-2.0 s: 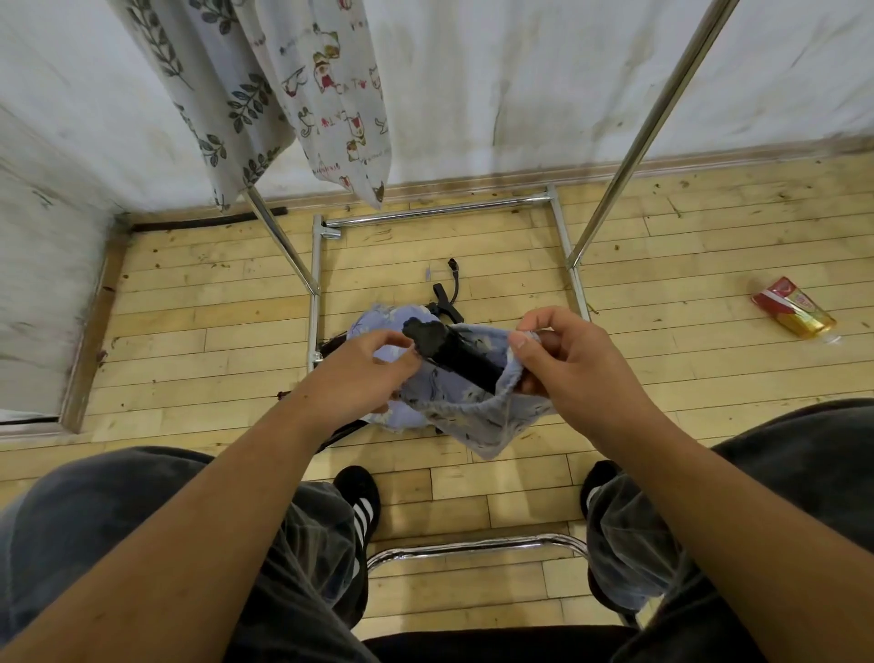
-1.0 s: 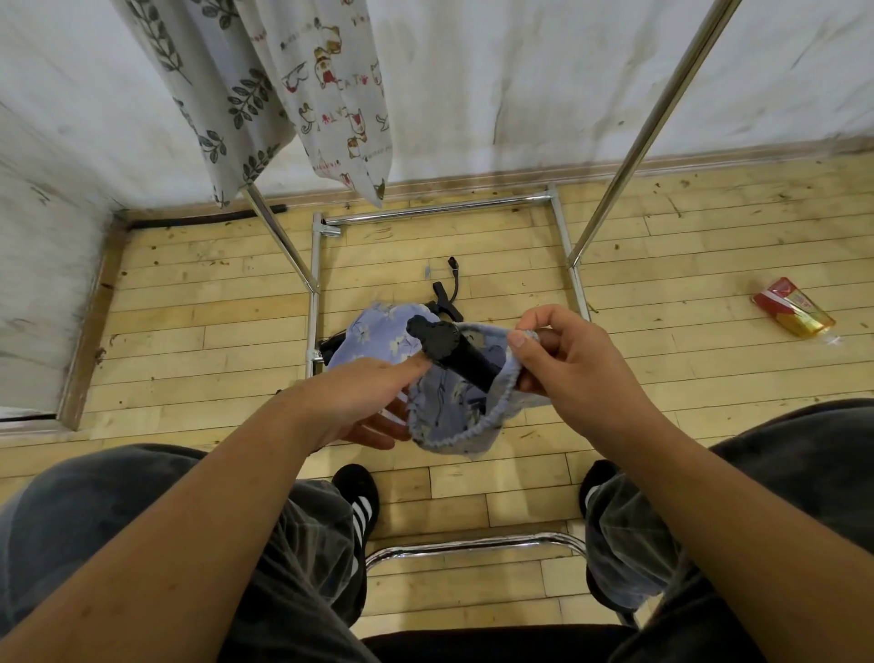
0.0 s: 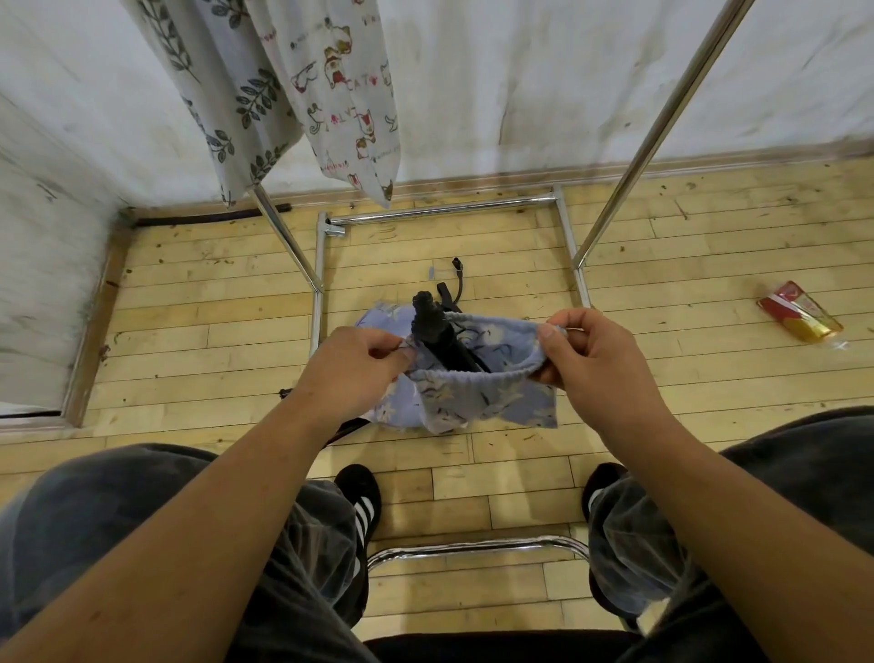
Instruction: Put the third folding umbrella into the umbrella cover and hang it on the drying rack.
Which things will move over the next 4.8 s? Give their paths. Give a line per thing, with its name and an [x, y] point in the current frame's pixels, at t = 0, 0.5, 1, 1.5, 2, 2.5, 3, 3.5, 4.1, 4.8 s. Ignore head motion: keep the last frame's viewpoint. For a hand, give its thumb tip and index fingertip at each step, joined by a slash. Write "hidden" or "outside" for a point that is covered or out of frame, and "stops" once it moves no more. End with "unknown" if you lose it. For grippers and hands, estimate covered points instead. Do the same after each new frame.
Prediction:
black folding umbrella: [441, 339] [483, 317] [451, 334] [455, 324] [436, 357] [427, 370] [451, 369] [464, 366] [445, 366] [442, 364]
blue floral drawstring umbrella cover: [481, 385] [481, 374] [480, 383] [472, 373] [453, 390] [464, 393] [475, 374] [490, 396] [486, 393] [479, 391]
left hand: [414, 342]/[417, 351] [415, 336]/[423, 319] [400, 336]/[403, 342] [413, 316]/[421, 302] [431, 300]/[423, 344] [433, 342]/[416, 328] [491, 375]/[478, 321] [496, 358]/[499, 349] [476, 353]/[477, 347] [469, 353]/[471, 350]
right hand: [541, 328]/[538, 335] [546, 324]/[540, 332] [535, 329]/[532, 336] [527, 337]/[528, 340] [505, 353]/[505, 355] [508, 356]/[510, 357] [496, 361]/[499, 354] [495, 359]/[496, 353] [513, 356]/[510, 351] [542, 334]/[527, 312]

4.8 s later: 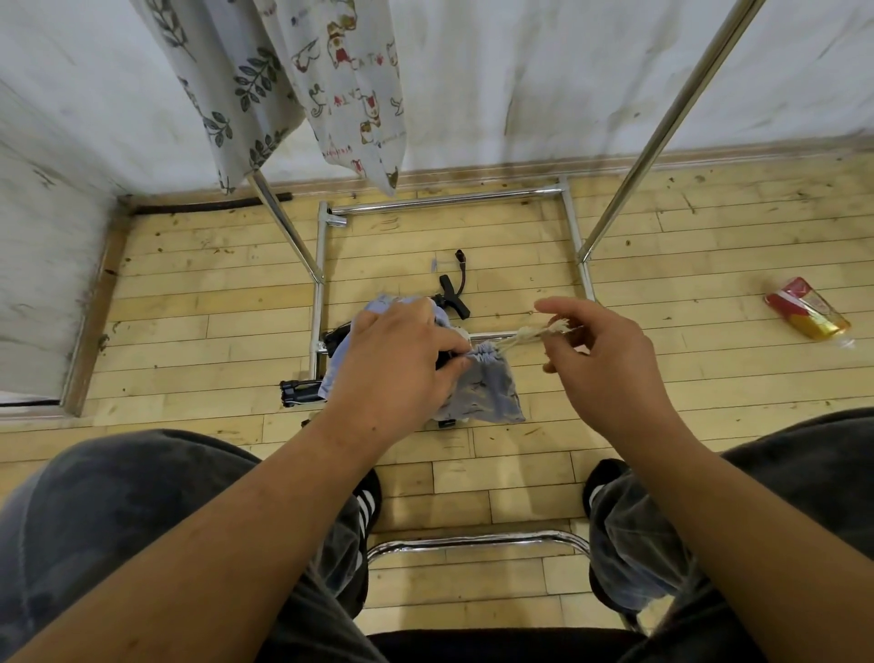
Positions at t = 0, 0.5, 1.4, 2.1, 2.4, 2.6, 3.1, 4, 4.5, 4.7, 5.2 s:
black folding umbrella: [445, 360] [454, 365] [454, 363] [459, 365] [463, 360] [468, 360] [492, 343] [517, 351] [514, 351] [505, 361] [508, 358]
blue floral drawstring umbrella cover: [483, 387] [492, 387] [491, 382] [492, 393] [494, 400] [493, 403] [506, 382] [506, 372] [497, 371] [495, 373] [508, 396]
left hand: [474, 348]/[476, 345] [484, 354]/[482, 351] [477, 346]/[472, 355] [494, 345]/[468, 379] [481, 362]/[478, 366] [491, 371]/[494, 354] [501, 358]/[503, 301] [506, 370]/[519, 276] [515, 393]/[501, 293] [516, 388]/[505, 298] [515, 367]/[521, 306]
right hand: [549, 330]/[533, 307] [545, 323]/[530, 321] [525, 364]/[526, 321] [506, 339]/[482, 322] [503, 343]/[476, 324] [502, 346]/[474, 330] [511, 329]/[495, 317] [512, 332]/[513, 312] [520, 318]/[515, 307] [509, 324]/[505, 320] [512, 317]/[516, 314]

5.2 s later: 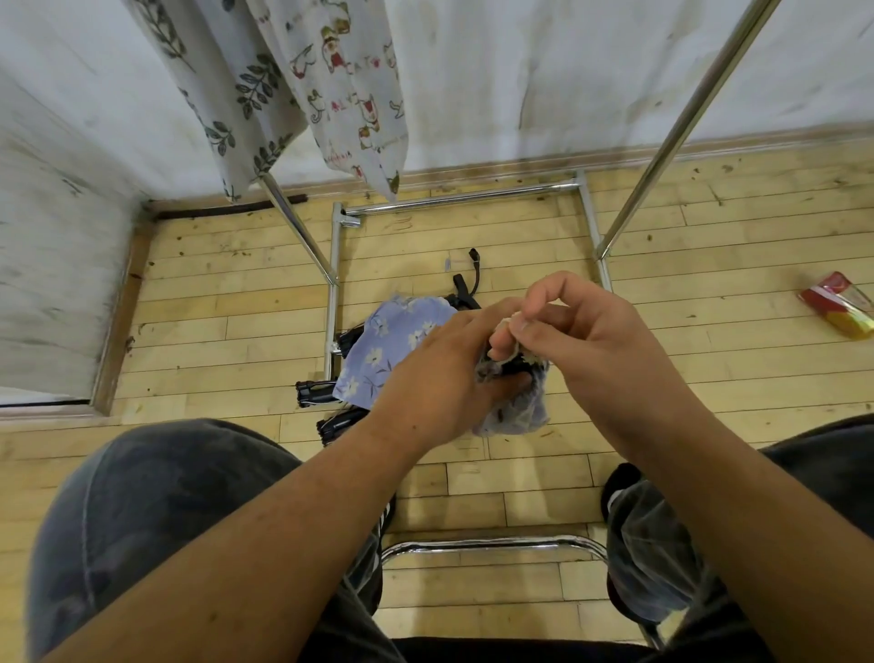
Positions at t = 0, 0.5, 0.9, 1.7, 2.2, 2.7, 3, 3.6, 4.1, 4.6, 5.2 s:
black folding umbrella: [516, 365] [500, 353] [493, 361] [483, 351] [500, 362] [520, 349] [527, 351] [532, 310] [541, 322] [525, 327] [517, 330]
blue floral drawstring umbrella cover: [516, 405] [518, 391] [509, 400] [491, 413] [515, 398] [514, 392] [517, 386] [504, 395] [507, 382] [505, 387] [483, 400]
left hand: [524, 373]/[530, 311] [520, 372]/[517, 312] [517, 376]/[524, 314] [497, 368]/[514, 298] [513, 376]/[524, 329] [523, 360]/[519, 325] [519, 346]/[516, 340] [516, 343]/[510, 343] [517, 336]/[505, 336] [525, 362]/[521, 333] [514, 366]/[500, 357]
right hand: [518, 324]/[522, 322] [517, 324]/[520, 317] [506, 341]/[494, 337] [518, 331]/[497, 307] [521, 324]/[501, 307] [532, 312]/[517, 295] [540, 301]/[521, 289] [502, 328]/[511, 290] [518, 319]/[513, 337] [522, 321]/[523, 352] [522, 301]/[532, 341]

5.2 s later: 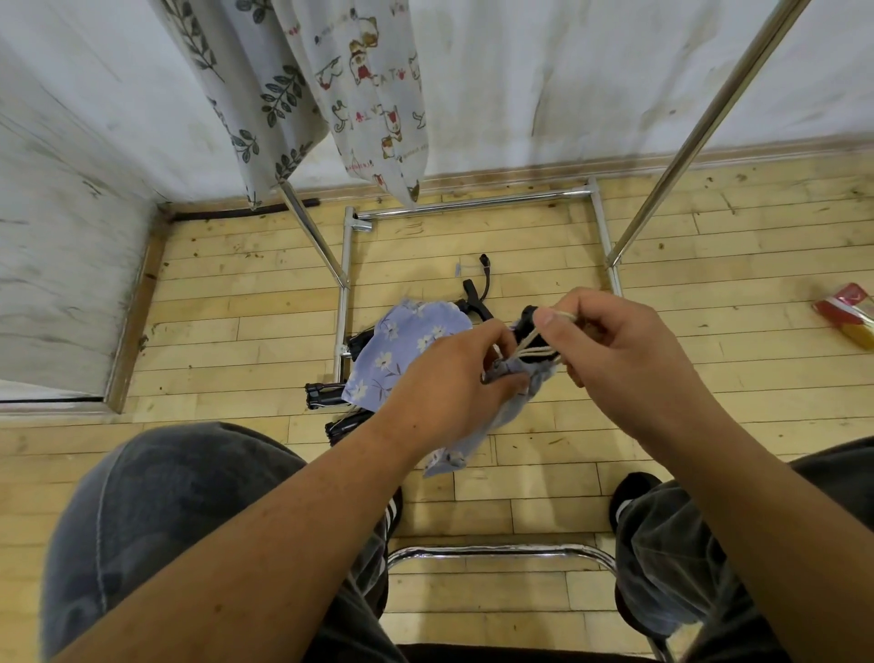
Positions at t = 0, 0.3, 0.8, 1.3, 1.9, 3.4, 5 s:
black folding umbrella: [533, 338] [546, 331] [538, 335] [548, 318] [542, 324] [524, 378] hidden
blue floral drawstring umbrella cover: [497, 407] [507, 404] [511, 375] [522, 393] [518, 354] [524, 414] [551, 437]
left hand: [528, 373]/[514, 364] [524, 367]/[515, 359] [515, 354]/[509, 344] [536, 358]/[524, 359] [555, 369]/[525, 308] [533, 334]/[538, 362] [533, 388]/[543, 373]
right hand: [540, 310]/[549, 350] [520, 340]/[587, 377] [528, 333]/[565, 386] [548, 320]/[547, 364] [561, 335]/[582, 335] [541, 336]/[530, 321] [503, 344]/[498, 370]

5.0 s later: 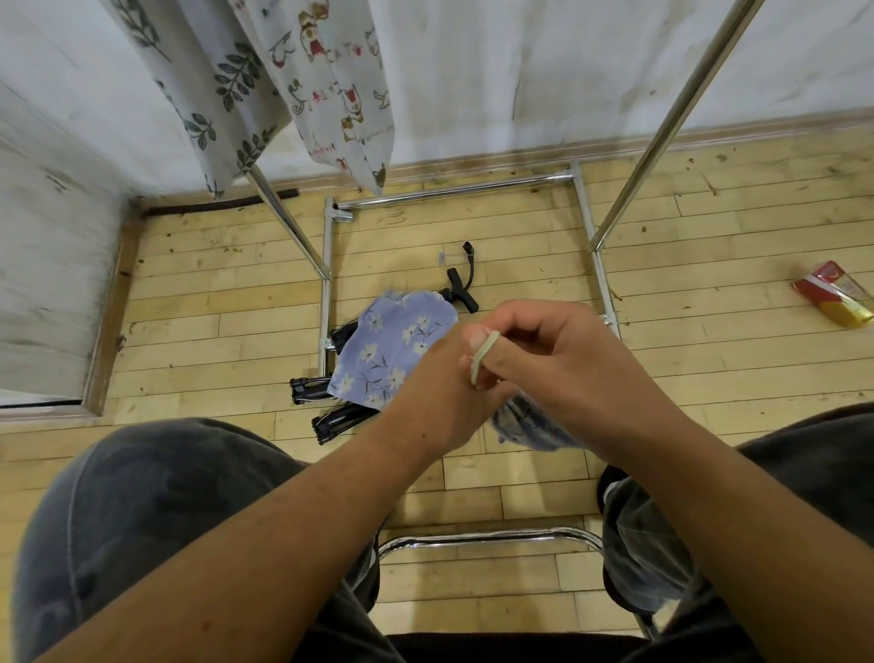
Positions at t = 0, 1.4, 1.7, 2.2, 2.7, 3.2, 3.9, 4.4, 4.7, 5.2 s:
black folding umbrella: hidden [502, 353] [496, 336] [481, 377] [491, 376] [497, 372] [502, 365] [495, 374] [487, 362] [502, 365]
blue floral drawstring umbrella cover: [529, 424] [507, 408] [485, 373] [493, 414] [491, 418] [470, 429] [441, 445] hidden hidden hidden
left hand: [512, 375]/[521, 360] [494, 262]/[501, 327] [486, 273]/[497, 317] [507, 318]/[499, 356] [497, 360]/[502, 307] [547, 402]/[519, 300] [541, 384]/[532, 326] [529, 385]/[507, 371] [525, 379]/[505, 363] [539, 388]/[518, 339]
right hand: [475, 332]/[472, 359] [482, 381]/[498, 337] [472, 370]/[474, 293] [498, 334]/[500, 340] [510, 335]/[532, 373] [502, 321]/[487, 357] [535, 279]/[515, 327] [509, 290]/[510, 361] [509, 289]/[523, 366] [519, 276]/[512, 345]

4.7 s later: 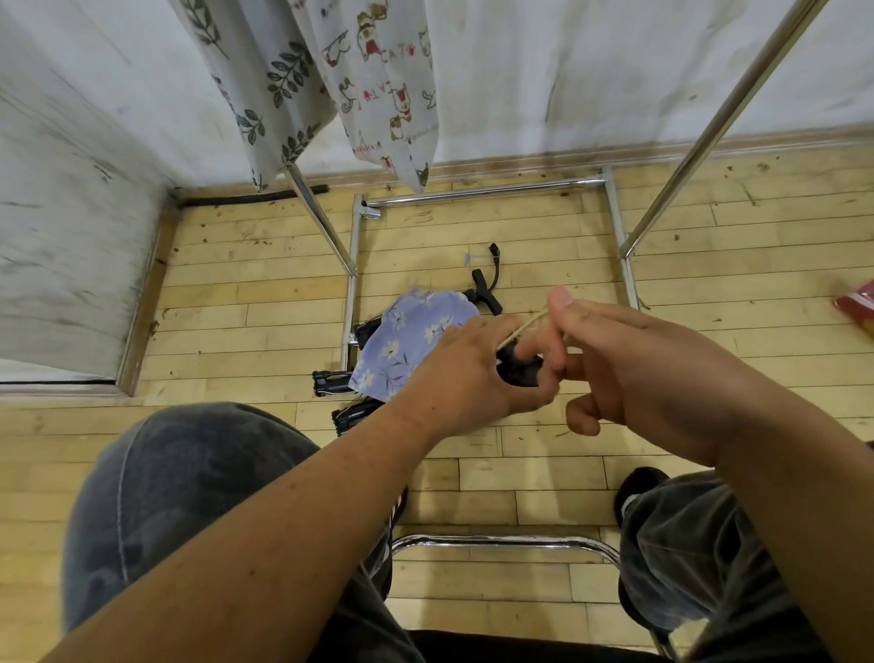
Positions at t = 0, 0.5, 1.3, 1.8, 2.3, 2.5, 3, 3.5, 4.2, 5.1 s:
black folding umbrella: [518, 365] [532, 369] [546, 386] [558, 389] [569, 383] [567, 388] [570, 388] [547, 384] [562, 378] [540, 369]
blue floral drawstring umbrella cover: hidden hidden [539, 424] [515, 444] [559, 428] [571, 442] [562, 425] [550, 410] [544, 421] [531, 432]
left hand: [553, 385]/[534, 367] [568, 394]/[548, 344] [576, 370]/[562, 364] [569, 356]/[568, 361] [547, 391]/[578, 343] [534, 382]/[574, 358] [550, 369]/[570, 367] [524, 354]/[536, 374] [539, 357]/[552, 352] [576, 372]/[564, 393]
right hand: [548, 294]/[558, 371] [556, 281]/[546, 349] [535, 295]/[569, 365] [526, 299]/[557, 366] [547, 289]/[576, 351] [543, 294]/[581, 351] [543, 295]/[561, 361] [516, 318]/[537, 377] [548, 285]/[562, 352] [535, 295]/[563, 365]

